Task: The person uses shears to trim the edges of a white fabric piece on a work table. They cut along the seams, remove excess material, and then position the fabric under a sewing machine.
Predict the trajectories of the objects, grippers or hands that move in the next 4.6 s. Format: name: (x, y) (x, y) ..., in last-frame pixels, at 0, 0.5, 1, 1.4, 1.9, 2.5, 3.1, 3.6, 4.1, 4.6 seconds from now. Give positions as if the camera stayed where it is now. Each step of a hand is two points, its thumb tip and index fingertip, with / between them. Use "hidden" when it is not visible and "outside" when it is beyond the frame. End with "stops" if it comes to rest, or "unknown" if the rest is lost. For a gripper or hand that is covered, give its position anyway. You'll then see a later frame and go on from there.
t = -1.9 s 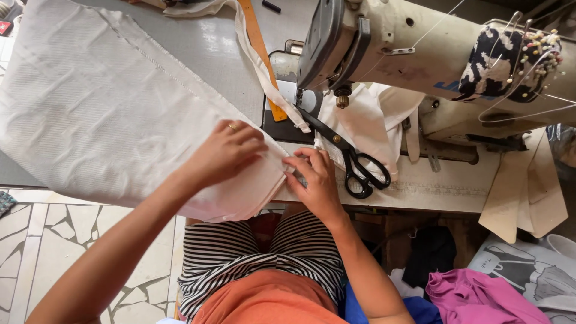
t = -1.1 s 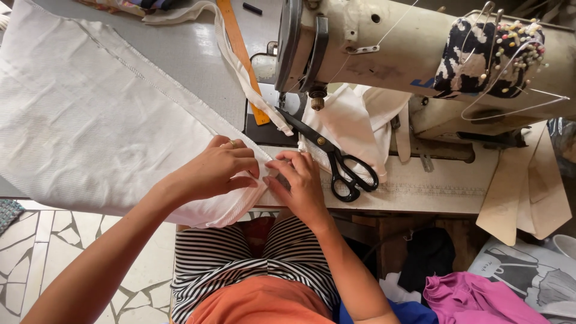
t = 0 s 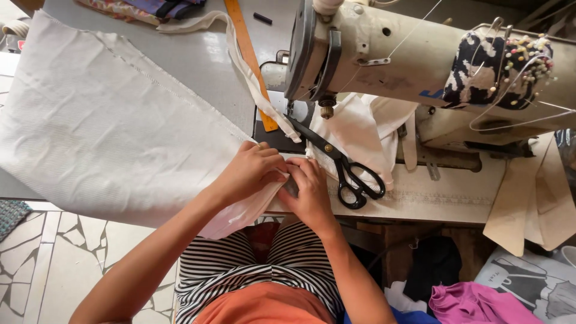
white ribbed garment: (126, 131) (118, 130) (117, 128) (111, 140) (103, 156) (95, 154) (97, 140) (88, 137) (89, 134) (95, 132)
left hand: (283, 181)/(281, 175) (271, 188)/(269, 180) (274, 185)/(274, 171) (268, 188)/(261, 190) (137, 107)/(136, 98) (116, 100)/(106, 83) (125, 91)/(117, 67) (192, 148)/(184, 122) (197, 147)/(190, 120) (207, 139)/(200, 114)
right hand: (278, 189)/(283, 172) (276, 193)/(276, 169) (293, 188)/(284, 156) (294, 182)/(285, 168) (266, 208)/(257, 204) (267, 219)/(265, 216) (254, 200)/(255, 195) (201, 131)/(214, 135) (201, 125)/(217, 126) (204, 124)/(215, 123)

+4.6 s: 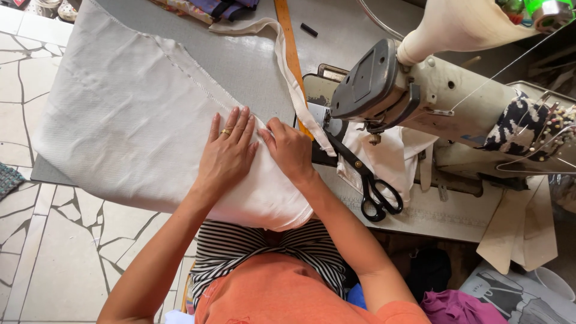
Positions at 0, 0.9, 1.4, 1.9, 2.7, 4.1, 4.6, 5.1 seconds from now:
white ribbed garment: (157, 128) (162, 127) (163, 128) (163, 126) (162, 135) (180, 130) stops
left hand: (257, 143)/(253, 119) (208, 67)/(182, 42) (196, 86)/(194, 84) (202, 83)/(193, 65) (266, 152)/(255, 119) (271, 152)/(257, 117) (270, 148)/(255, 118) (285, 184)/(284, 164)
right hand: (259, 131)/(269, 130) (246, 165)/(257, 132) (245, 162)/(256, 130) (246, 161)/(257, 128) (265, 172)/(268, 149) (323, 184)/(325, 171) (317, 180)/(318, 172) (311, 169)/(305, 158)

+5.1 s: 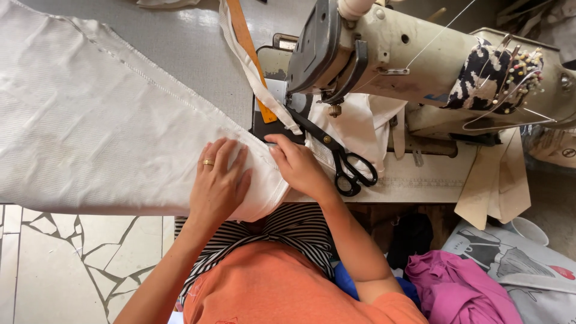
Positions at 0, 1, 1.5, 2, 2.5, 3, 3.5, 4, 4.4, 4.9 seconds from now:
white ribbed garment: (112, 124) (103, 126) (103, 124) (101, 123) (103, 122) (101, 125) (107, 126) (117, 129) stops
black tailor's shears: (328, 140) (328, 140) (328, 140) (328, 140) (328, 140) (328, 140) (328, 140) (332, 143) (342, 150) (331, 225)
left hand: (249, 170)/(244, 149) (249, 148)/(245, 147) (250, 145)/(249, 146) (256, 149)/(253, 147) (246, 135)/(250, 136) (249, 123)/(242, 123) (260, 168)/(235, 138) (272, 178)/(239, 137) (273, 182)/(236, 137) (272, 180)/(234, 135)
right hand: (273, 151)/(266, 140) (252, 141)/(261, 138) (264, 139)/(262, 134) (265, 142)/(266, 137) (256, 196)/(260, 162) (255, 198)/(258, 165) (258, 199)/(260, 167) (347, 184)/(356, 166) (369, 191)/(372, 172) (343, 262)/(349, 263)

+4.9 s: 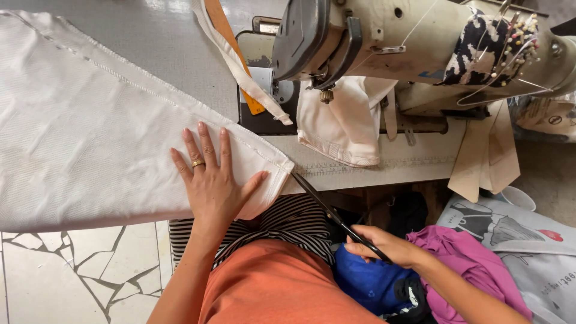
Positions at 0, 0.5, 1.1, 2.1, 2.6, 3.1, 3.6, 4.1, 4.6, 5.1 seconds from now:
white ribbed garment: (99, 128) (99, 128) (99, 128) (99, 128) (99, 128) (99, 128) (80, 140) (66, 139) stops
black tailor's shears: (330, 212) (319, 194) (322, 192) (315, 186) (312, 181) (300, 175) (294, 182) (293, 180) (280, 174) (274, 168)
right hand: (346, 248)/(351, 249) (329, 226)/(343, 223) (349, 223)/(358, 222) (326, 216)/(342, 212) (328, 216)/(340, 208) (325, 207)/(332, 206) (307, 215)/(317, 210) (313, 212)/(321, 211) (295, 209)/(307, 205) (295, 203)/(304, 199)

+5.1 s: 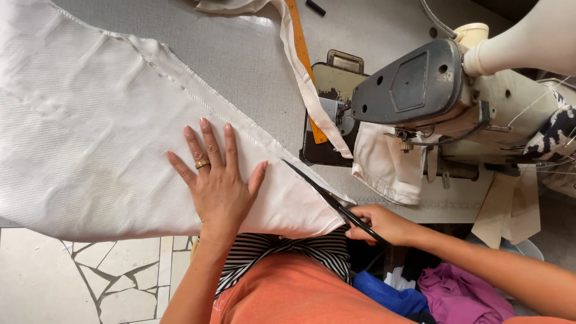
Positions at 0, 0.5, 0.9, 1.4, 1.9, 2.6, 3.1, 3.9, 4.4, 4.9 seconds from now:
black tailor's shears: (328, 196) (314, 187) (302, 178) (296, 170) (282, 160) (263, 150) (245, 140) (224, 123) (214, 114) (195, 105)
left hand: (267, 163)/(228, 124) (267, 163)/(226, 123) (266, 164)/(223, 124) (263, 167)/(219, 126) (256, 168)/(217, 128) (184, 112)/(154, 77) (184, 112)/(151, 76) (180, 111)/(140, 77) (177, 110)/(141, 78) (173, 111)/(143, 79)
right hand: (345, 234)/(356, 232) (337, 224)/(346, 224) (315, 217)/(330, 213) (313, 211)/(321, 207) (303, 199)/(315, 199) (278, 189)/(295, 190) (260, 179)/(276, 180) (245, 165)/(262, 165) (233, 155)/(250, 155) (213, 148)/(233, 149)

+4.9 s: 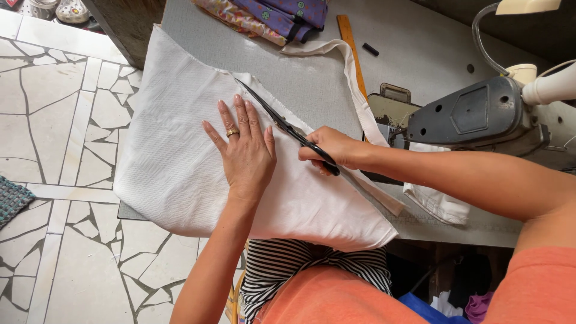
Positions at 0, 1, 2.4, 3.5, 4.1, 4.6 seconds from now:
white ribbed garment: (234, 158) (234, 158) (258, 153) (279, 170) (274, 180) (272, 173)
black tailor's shears: (284, 124) (341, 145) (359, 204) (347, 173) (366, 191) (400, 213)
long curved white fabric strip: (351, 74) (351, 74) (351, 74) (350, 37) (329, 57) hidden
shorter white fabric offcut strip: (308, 130) (308, 130) (308, 130) (341, 67) (360, 90) (360, 90)
left hand: (270, 128)/(248, 104) (277, 134)/(251, 107) (299, 140)/(291, 113) (333, 51)/(332, 30) (300, 150)/(283, 123) (302, 152)/(297, 141)
right hand: (295, 160)/(311, 161) (354, 175)/(372, 176) (378, 241)/(386, 239) (370, 205)/(372, 203) (380, 230)/(386, 226) (420, 247)/(427, 243)

